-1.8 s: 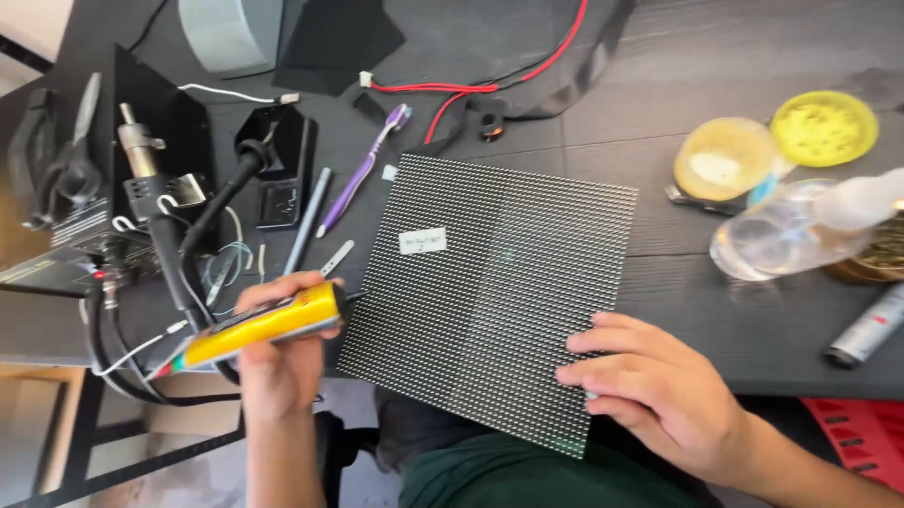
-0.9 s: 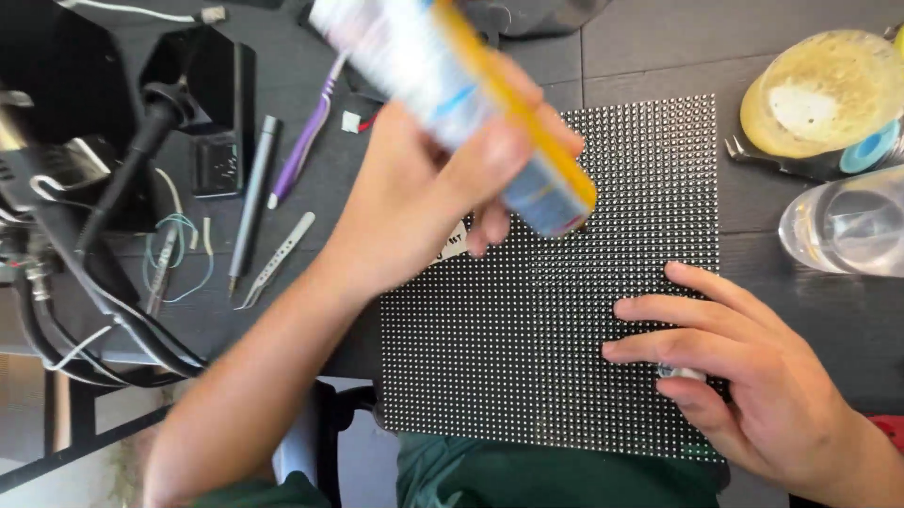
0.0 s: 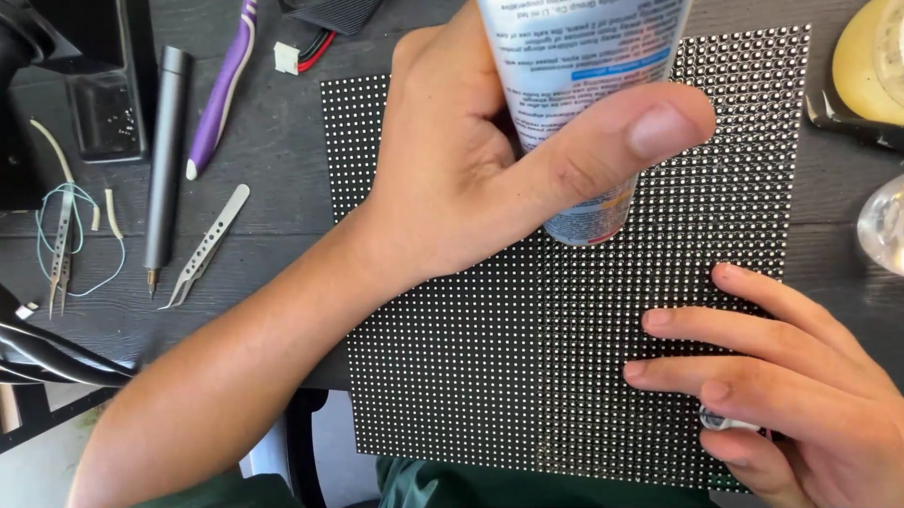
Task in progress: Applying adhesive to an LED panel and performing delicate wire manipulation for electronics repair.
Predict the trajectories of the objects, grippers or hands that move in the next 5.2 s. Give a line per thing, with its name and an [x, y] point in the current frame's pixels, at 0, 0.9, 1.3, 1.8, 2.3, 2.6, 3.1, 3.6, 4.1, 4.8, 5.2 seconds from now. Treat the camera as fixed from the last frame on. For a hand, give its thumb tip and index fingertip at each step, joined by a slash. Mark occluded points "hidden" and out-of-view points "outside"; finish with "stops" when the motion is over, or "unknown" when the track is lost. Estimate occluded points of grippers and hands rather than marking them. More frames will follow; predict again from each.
yellow T-7000 adhesive tube: [586, 78] [590, 79] [589, 77] [585, 72] [586, 70] [582, 67] [585, 66] [581, 61] [573, 50] [572, 51] [583, 57]
left hand: [675, 121]/[628, 88] [678, 136]/[628, 88] [681, 142]/[634, 84] [675, 129]/[617, 74] [678, 131]/[613, 71] [667, 125]/[616, 65] [682, 121]/[619, 83] [669, 124]/[609, 61] [660, 97]/[629, 55] [661, 104]/[619, 69] [677, 120]/[615, 82]
right hand: [724, 444]/[708, 425] [714, 439]/[694, 427] [713, 442]/[695, 425] [717, 445]/[703, 426] [718, 447]/[705, 420] [712, 446]/[700, 420] [717, 452]/[689, 412] [714, 451]/[692, 413] [714, 452]/[690, 408] [717, 455]/[692, 407] [717, 453]/[686, 404]

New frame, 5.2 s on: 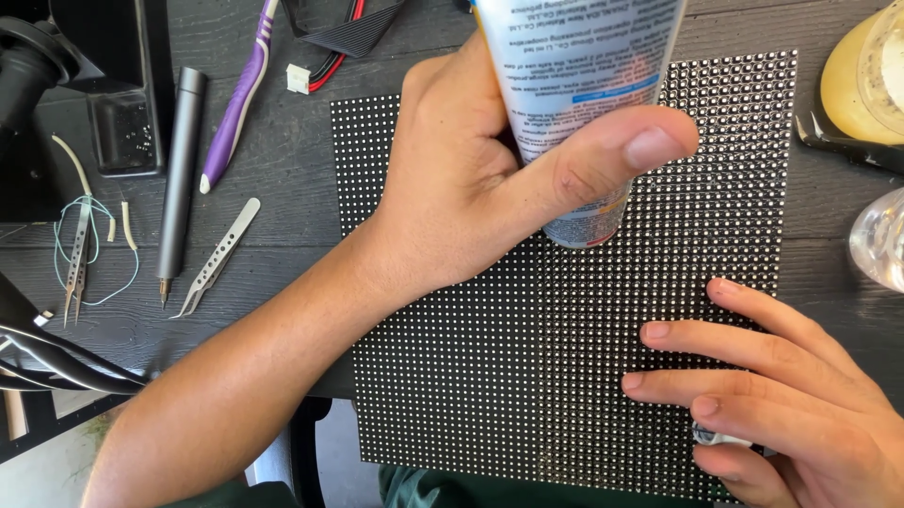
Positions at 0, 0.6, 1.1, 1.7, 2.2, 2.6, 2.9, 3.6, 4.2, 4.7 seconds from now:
yellow T-7000 adhesive tube: [581, 85] [570, 79] [565, 74] [562, 70] [562, 69] [572, 79] [582, 82] [586, 83] [610, 120] [624, 127]
small adhesive tube cap: [719, 437] [721, 439] [723, 439] [723, 439] [725, 440] [726, 442] [726, 442] [735, 449] stops
left hand: [667, 143]/[610, 106] [654, 131]/[626, 90] [649, 126]/[623, 80] [645, 118]/[619, 79] [650, 115]/[624, 77] [665, 159]/[609, 166] [672, 212]/[625, 172] [680, 218]/[626, 168] [689, 258]/[638, 218] [692, 262]/[630, 205]
right hand: [715, 460]/[685, 411] [717, 465]/[691, 415] [719, 467]/[690, 413] [721, 466]/[694, 416] [722, 468]/[693, 414] [723, 470]/[688, 414] [722, 468]/[690, 407] [730, 475]/[701, 429] [731, 473]/[700, 422] [728, 468]/[694, 420]

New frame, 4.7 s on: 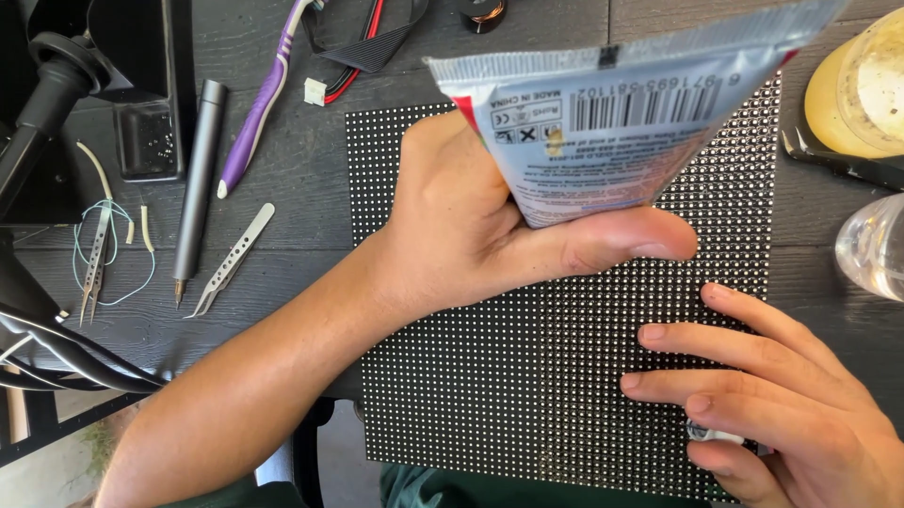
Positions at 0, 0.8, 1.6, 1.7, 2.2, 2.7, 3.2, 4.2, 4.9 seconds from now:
yellow T-7000 adhesive tube: [607, 134] [615, 150] [610, 142] [607, 144] [597, 135] [611, 146] [617, 158] [634, 176] [619, 164]
left hand: [667, 253]/[614, 204] [664, 264]/[627, 181] [667, 253]/[618, 197] [668, 253]/[628, 192] [667, 245]/[580, 222] [665, 261]/[584, 223] [666, 268]/[636, 193] [666, 293]/[645, 207] [665, 279]/[645, 189]

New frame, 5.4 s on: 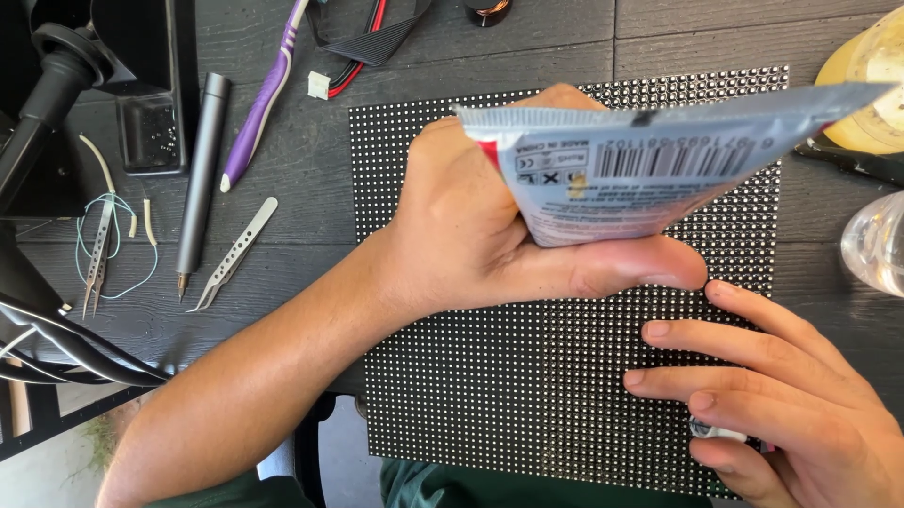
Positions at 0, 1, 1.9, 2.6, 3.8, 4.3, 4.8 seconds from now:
yellow T-7000 adhesive tube: [638, 172] [649, 202] [651, 216] [647, 229] [610, 130] [463, 156] hidden
small adhesive tube cap: [716, 430] [714, 431] [715, 431] [712, 432] [722, 434] [744, 423] outside
left hand: [674, 291]/[630, 196] [674, 306]/[650, 196] [673, 309]/[645, 198] [675, 316]/[610, 216] [668, 251]/[626, 203] [473, 92]/[455, 125] unknown
right hand: [712, 451]/[685, 405] [705, 449]/[683, 403] [708, 453]/[683, 403] [709, 456]/[679, 405] [714, 457]/[700, 422] [732, 436]/[723, 408] outside/[851, 420]

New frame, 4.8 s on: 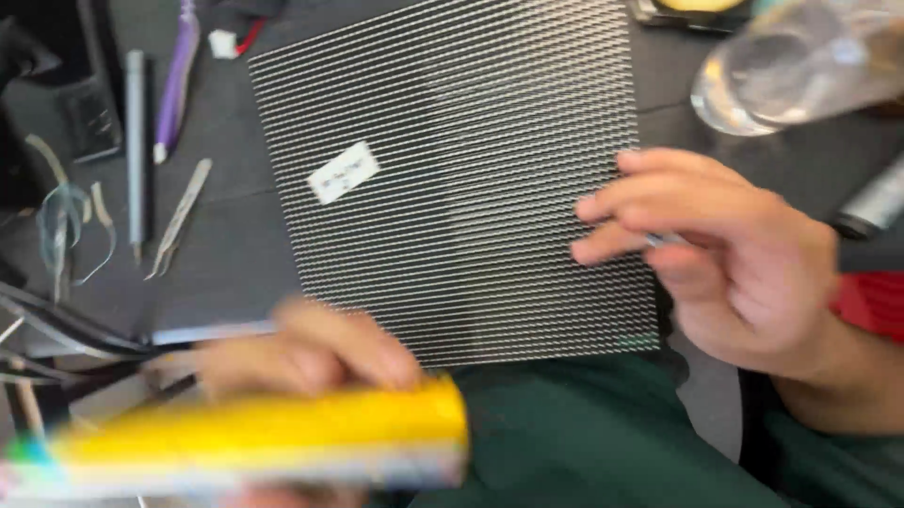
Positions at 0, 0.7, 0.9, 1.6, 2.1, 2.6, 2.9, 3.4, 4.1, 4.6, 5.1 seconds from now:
yellow T-7000 adhesive tube: [254, 440] hidden hidden [509, 458] [555, 415] [611, 386] [628, 374] [634, 365] [634, 362] [632, 367] [633, 374]
small adhesive tube cap: [664, 240] hidden hidden [687, 271] [693, 247] [708, 237] stops
right hand: [673, 254]/[625, 220] [741, 226]/[684, 195] [696, 238]/[658, 159] [682, 283]/[638, 264] [693, 263]/[650, 235] [705, 249]/[671, 226] [700, 250]/[676, 224] [697, 248]/[678, 228] stops

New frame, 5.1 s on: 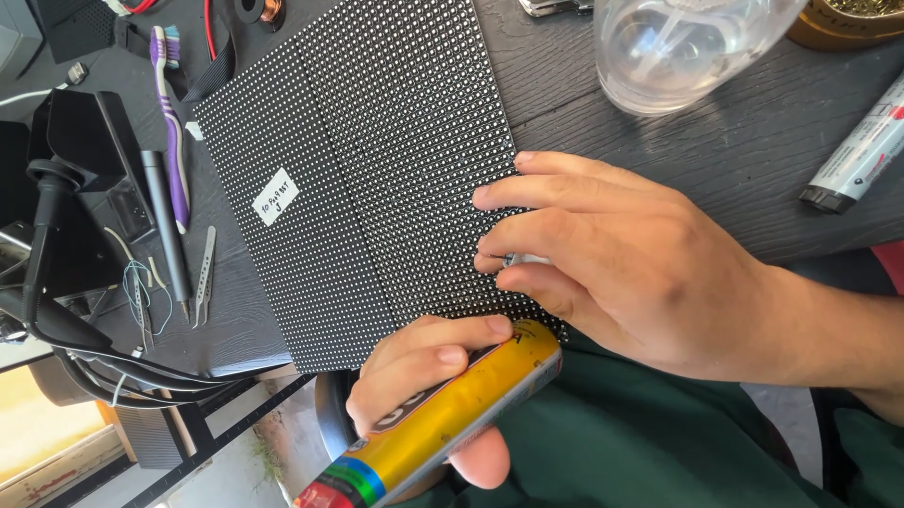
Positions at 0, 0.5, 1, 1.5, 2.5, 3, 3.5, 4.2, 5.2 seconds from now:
left hand: [492, 473]/[444, 359] [494, 473]/[446, 362] [498, 477]/[450, 361] [500, 475]/[449, 363] [497, 481]/[447, 368] [499, 484]/[448, 369] [493, 475]/[442, 369] [505, 489]/[454, 374] [506, 489]/[452, 373]

